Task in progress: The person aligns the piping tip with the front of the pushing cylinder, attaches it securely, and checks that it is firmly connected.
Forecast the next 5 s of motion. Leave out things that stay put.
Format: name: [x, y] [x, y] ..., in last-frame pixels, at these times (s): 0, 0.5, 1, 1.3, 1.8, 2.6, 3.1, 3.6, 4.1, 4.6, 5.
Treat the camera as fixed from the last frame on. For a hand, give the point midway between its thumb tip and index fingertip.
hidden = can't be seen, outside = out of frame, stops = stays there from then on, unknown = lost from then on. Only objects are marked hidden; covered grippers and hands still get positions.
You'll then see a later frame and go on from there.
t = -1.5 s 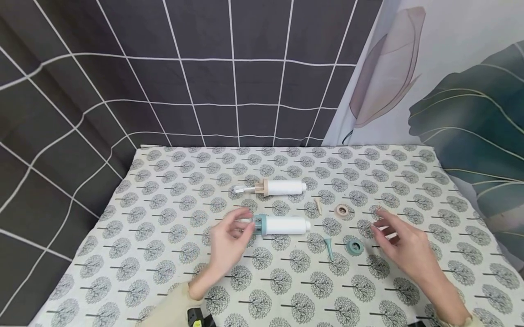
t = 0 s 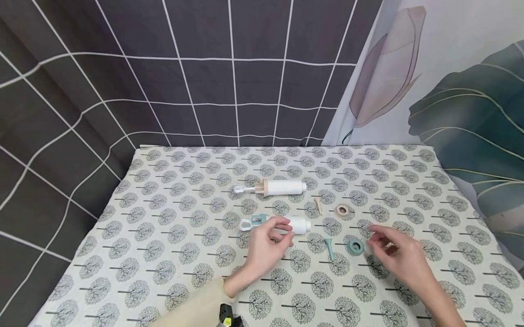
left hand: [297, 231] [311, 240] [320, 244] [325, 246] [330, 246] [333, 243] [334, 243] [336, 246] [337, 249] [336, 253] [334, 253]
right hand: [374, 238] [373, 241] [372, 243] [369, 246] [369, 249] [366, 250] [363, 250] [360, 252] stops

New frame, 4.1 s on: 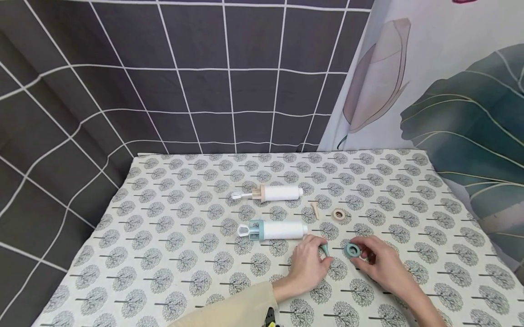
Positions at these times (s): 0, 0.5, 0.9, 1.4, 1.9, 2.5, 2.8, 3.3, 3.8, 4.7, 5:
slender teal piping tip: [327, 253] [326, 256] [326, 260] [328, 262] [329, 260] [328, 253] [325, 249] [321, 244] stops
teal coupler ring: [352, 251] [353, 251] [353, 251] [354, 251] [357, 251] [356, 250] [355, 249] [351, 248] [346, 248] [337, 248] [335, 248]
left hand: [334, 253] [333, 257] [331, 257] [330, 257] [332, 255] [327, 249] [324, 245] [318, 241] stops
right hand: [355, 254] [354, 254] [355, 255] [358, 255] [361, 255] [362, 255] [361, 256] [355, 257] [350, 257] [342, 255] [338, 254]

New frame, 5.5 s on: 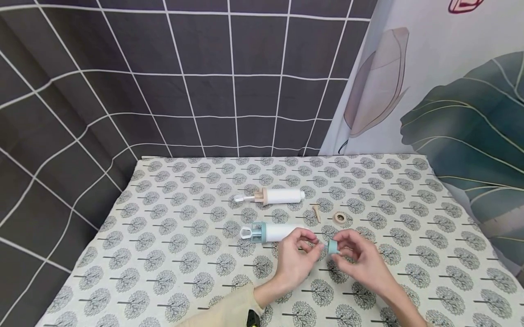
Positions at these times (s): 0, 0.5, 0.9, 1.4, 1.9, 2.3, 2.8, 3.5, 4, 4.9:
slender teal piping tip: [328, 245] [335, 248] [338, 250] [340, 252] stops
left hand: [325, 244] [330, 247] [331, 247] [334, 251] [334, 252] [330, 247] [311, 233] [295, 222] [289, 220] [286, 227]

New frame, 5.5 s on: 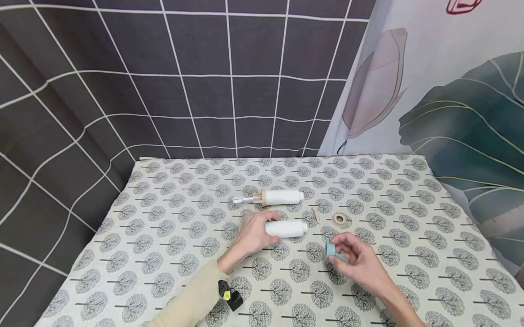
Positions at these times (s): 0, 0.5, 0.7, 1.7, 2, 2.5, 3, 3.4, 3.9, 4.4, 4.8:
white and teal piping cylinder: [273, 229] [274, 230] [273, 230] [275, 241] stops
slender teal piping tip: [338, 255] [338, 255] [338, 255] [336, 253] [333, 253] [330, 252] [325, 251] stops
teal coupler ring: [330, 249] [330, 249] [330, 248] [328, 247] [324, 246] [321, 245] [317, 245] [315, 246] stops
left hand: [284, 231] [283, 232] [283, 233] [285, 246] stops
right hand: [335, 256] [335, 255] [334, 256] [333, 254] [329, 253] [325, 251] [320, 252] [319, 252] stops

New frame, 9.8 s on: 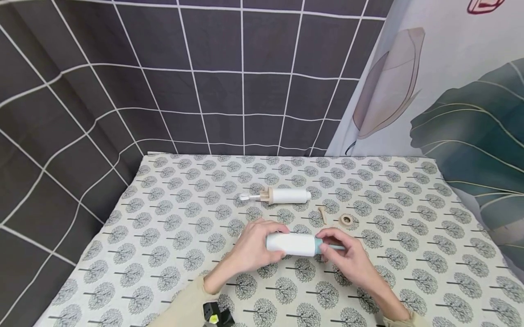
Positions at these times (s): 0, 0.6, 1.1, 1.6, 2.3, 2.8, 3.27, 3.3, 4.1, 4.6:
slender teal piping tip: [331, 246] [329, 246] [329, 247] [329, 246] [329, 247] [327, 248] [327, 249] [327, 249] [325, 248] [317, 245]
teal coupler ring: [318, 245] [317, 245] [318, 247] [317, 246] [317, 246] [317, 247] [316, 248] [316, 248] [313, 247] [306, 245]

